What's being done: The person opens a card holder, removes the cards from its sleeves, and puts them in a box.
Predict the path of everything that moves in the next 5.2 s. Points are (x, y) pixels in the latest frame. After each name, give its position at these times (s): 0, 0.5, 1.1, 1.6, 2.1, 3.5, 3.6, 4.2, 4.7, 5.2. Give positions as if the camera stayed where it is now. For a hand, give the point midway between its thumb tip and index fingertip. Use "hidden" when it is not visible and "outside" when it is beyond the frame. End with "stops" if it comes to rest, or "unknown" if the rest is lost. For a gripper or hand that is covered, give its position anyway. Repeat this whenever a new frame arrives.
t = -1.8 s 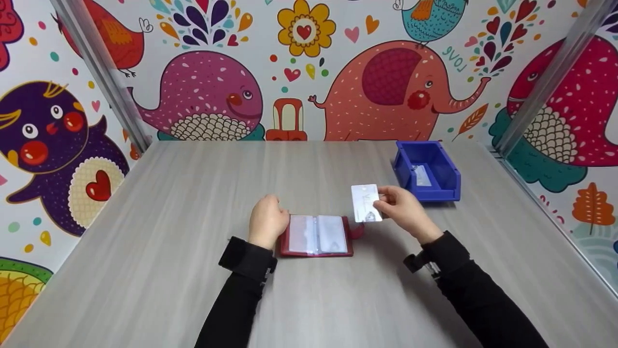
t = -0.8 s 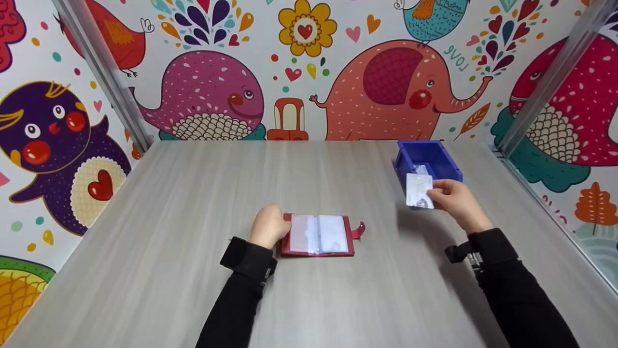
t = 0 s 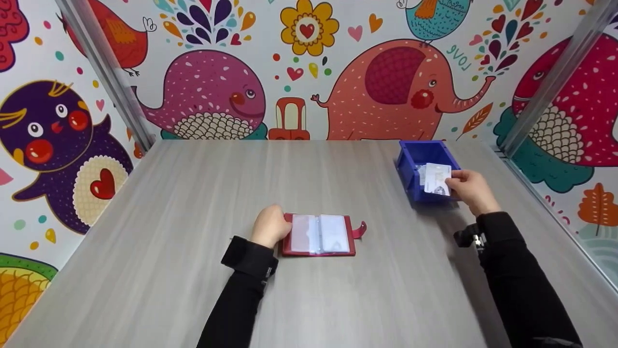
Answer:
right hand: (446, 181) (449, 175) (448, 171) (446, 171) (436, 166) (367, 205) (362, 209) (345, 229) (341, 236) (340, 236)

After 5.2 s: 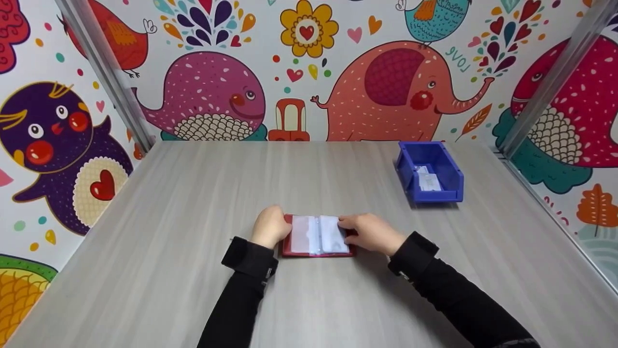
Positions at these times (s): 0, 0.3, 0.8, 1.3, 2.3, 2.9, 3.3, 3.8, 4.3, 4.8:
left hand: (284, 230) (283, 230) (284, 230) (283, 230) (284, 223) (307, 229) (313, 242) (320, 244) stops
right hand: (340, 237) (339, 238) (336, 240) (333, 240) stops

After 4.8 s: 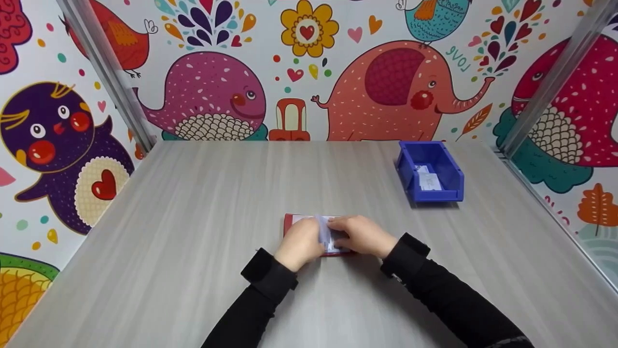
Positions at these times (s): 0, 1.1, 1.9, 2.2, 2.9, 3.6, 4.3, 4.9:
left hand: (319, 246) (310, 239) (294, 236) (293, 237) (293, 240) (292, 240) (293, 239) (309, 239)
right hand: (330, 239) (337, 226) (339, 232) (339, 235) (339, 240) stops

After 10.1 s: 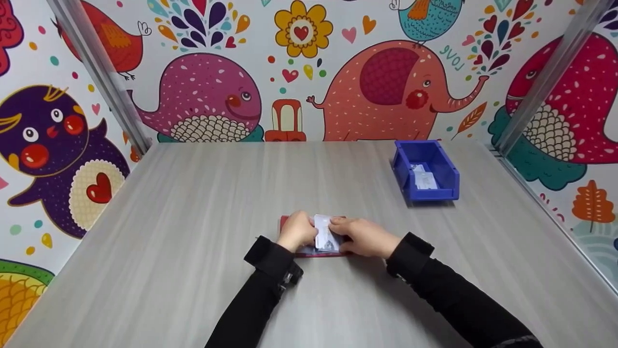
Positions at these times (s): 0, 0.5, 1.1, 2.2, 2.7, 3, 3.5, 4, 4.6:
white printed card: (325, 232) (319, 232) (308, 230) (301, 222) (303, 218) (303, 215) (305, 209) stops
left hand: (310, 237) (304, 236) (294, 233) (290, 225) (289, 220) (290, 218) (291, 212) stops
right hand: (335, 242) (334, 242) (334, 242) (335, 243) (335, 242) (335, 242) (336, 242) (336, 242) (336, 219)

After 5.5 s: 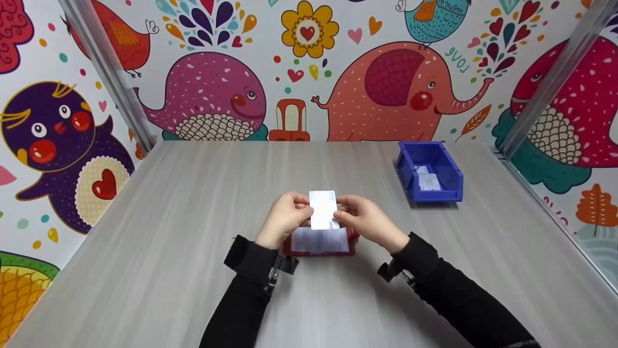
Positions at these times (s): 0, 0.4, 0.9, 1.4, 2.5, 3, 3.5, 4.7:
white printed card: (323, 210) (325, 211) (327, 212) (328, 211) (337, 207) (354, 203) (367, 200) (413, 182)
left hand: (310, 212) (313, 212) (314, 213) (314, 214) (302, 208) (287, 217) (288, 225) (290, 235)
right hand: (334, 212) (335, 214) (336, 214) (336, 214) (347, 209) (364, 204) (378, 201) (422, 186)

